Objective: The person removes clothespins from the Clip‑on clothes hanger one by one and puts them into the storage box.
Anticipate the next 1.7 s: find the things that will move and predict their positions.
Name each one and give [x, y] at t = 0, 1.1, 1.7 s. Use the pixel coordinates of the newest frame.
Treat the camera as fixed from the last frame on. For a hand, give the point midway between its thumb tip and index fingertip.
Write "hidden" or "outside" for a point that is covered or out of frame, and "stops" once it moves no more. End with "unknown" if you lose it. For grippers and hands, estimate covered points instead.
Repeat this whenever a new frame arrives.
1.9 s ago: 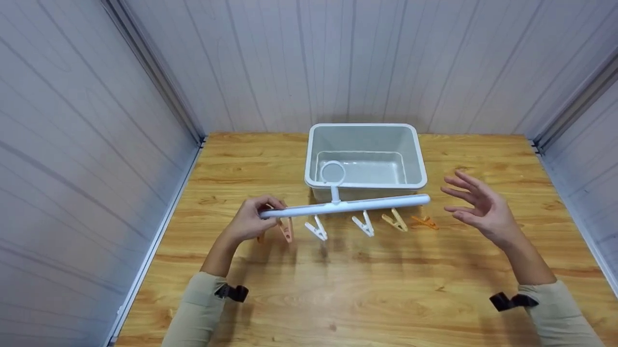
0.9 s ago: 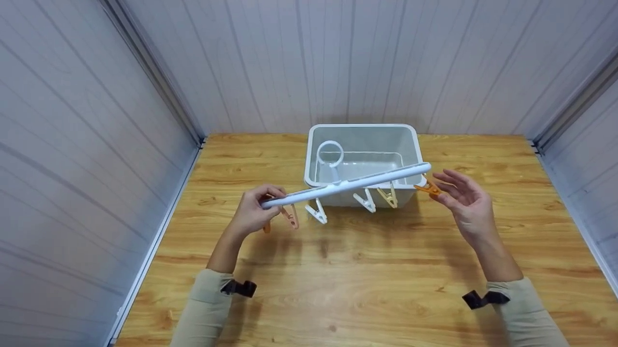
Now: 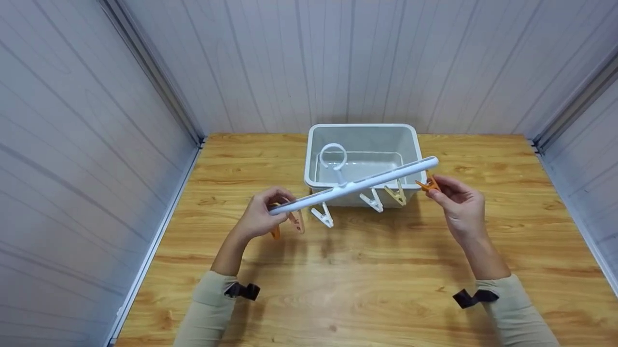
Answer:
orange clothespin: [430, 184] [416, 191] [417, 201]
left hand: [288, 205] [305, 207] [303, 205]
right hand: [428, 182] [415, 186] [415, 193]

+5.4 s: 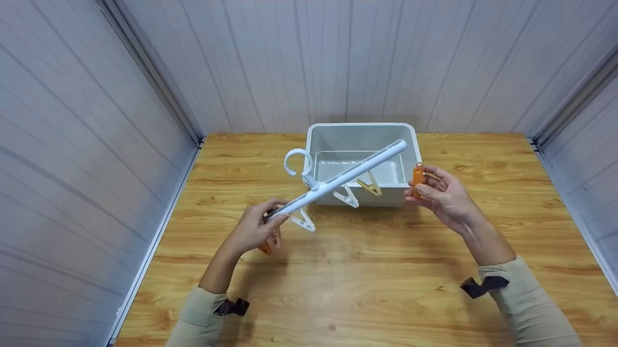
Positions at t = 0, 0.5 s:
white clip-on clothes hanger: [319, 190] [293, 181]
orange clothespin: [417, 178] [415, 162]
pale yellow clothespin: [372, 186] [342, 171]
white clothespin: [349, 199] [323, 184]
left hand: [288, 210] [266, 204]
right hand: [411, 175] [410, 159]

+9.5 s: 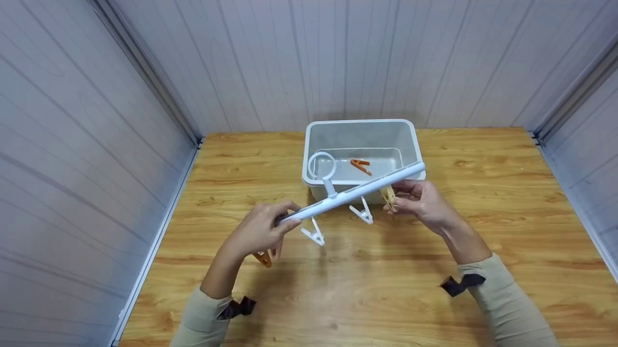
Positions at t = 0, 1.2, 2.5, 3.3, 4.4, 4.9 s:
white clip-on clothes hanger: [335, 200] [334, 200] [337, 206] [331, 200] [324, 189] [311, 179]
pale yellow clothespin: [388, 199] [387, 198] [395, 221] [390, 191] [399, 172] [402, 161]
white clothespin: [363, 213] [360, 215] [357, 219] [357, 217] [352, 200] [338, 189]
left hand: [299, 219] [295, 215] [292, 204] [293, 211] [291, 206] [280, 200]
right hand: [383, 192] [380, 196] [390, 217] [385, 190] [394, 171] [398, 163]

